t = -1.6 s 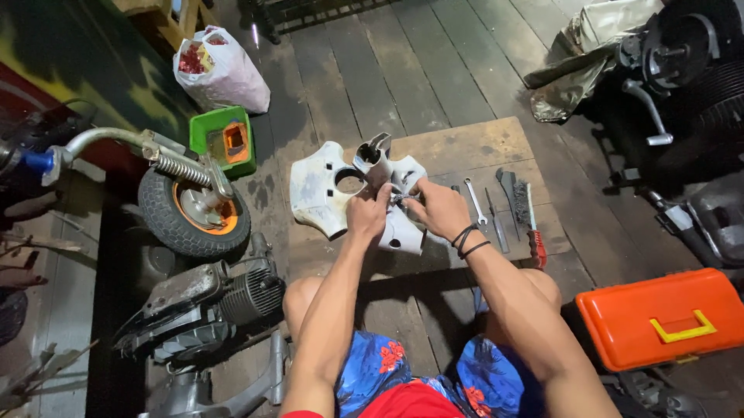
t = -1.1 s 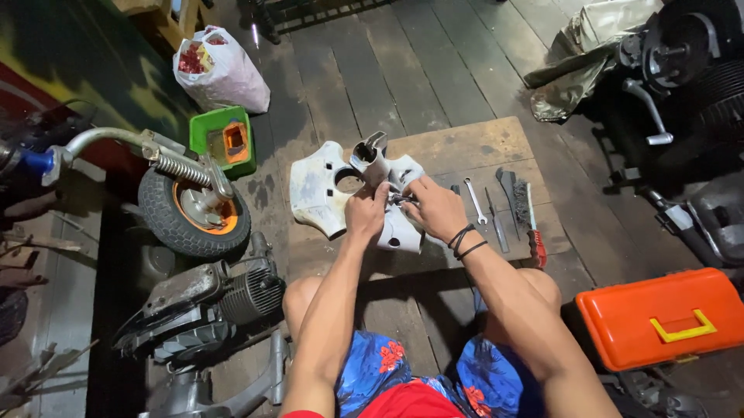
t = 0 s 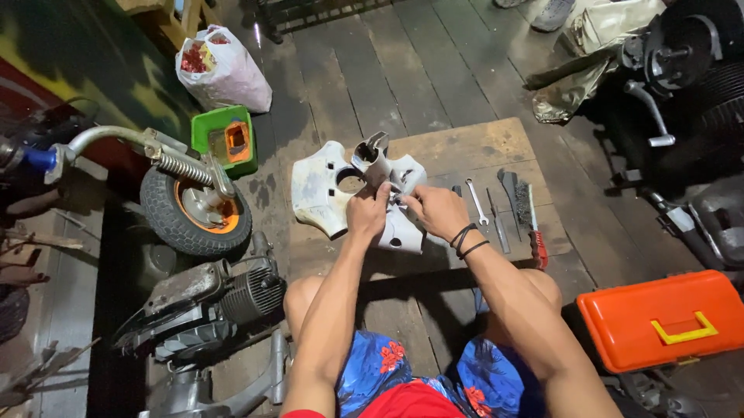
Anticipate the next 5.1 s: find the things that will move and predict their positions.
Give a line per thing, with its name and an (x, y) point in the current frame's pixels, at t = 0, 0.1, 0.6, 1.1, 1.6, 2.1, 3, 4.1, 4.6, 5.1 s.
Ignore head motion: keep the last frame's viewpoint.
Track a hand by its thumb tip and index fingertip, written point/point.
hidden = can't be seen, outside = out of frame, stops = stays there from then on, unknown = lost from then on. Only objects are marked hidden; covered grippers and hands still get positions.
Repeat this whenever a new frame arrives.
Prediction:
right hand: (408, 197)/(418, 204) (404, 205)/(413, 193) (410, 195)/(419, 202) (407, 198)/(416, 202) (410, 196)/(421, 203) (412, 203)/(420, 203) (407, 204)/(417, 194) (407, 197)/(418, 197) (407, 202)/(412, 192) (400, 205)/(406, 193)

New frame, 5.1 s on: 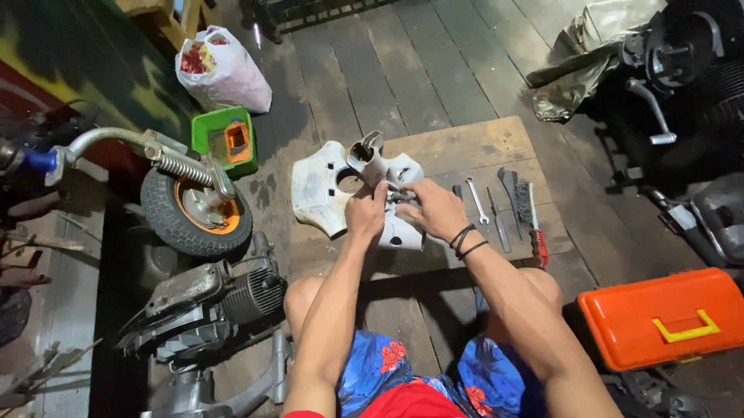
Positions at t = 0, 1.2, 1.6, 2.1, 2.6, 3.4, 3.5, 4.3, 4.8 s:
right hand: (399, 204)/(406, 192) (406, 200)/(415, 202) (409, 203)/(412, 193) (407, 207)/(414, 190) (408, 204)/(415, 194) (408, 201)/(418, 199) (407, 197)/(421, 206) (412, 193)/(425, 205) (407, 199)/(419, 204)

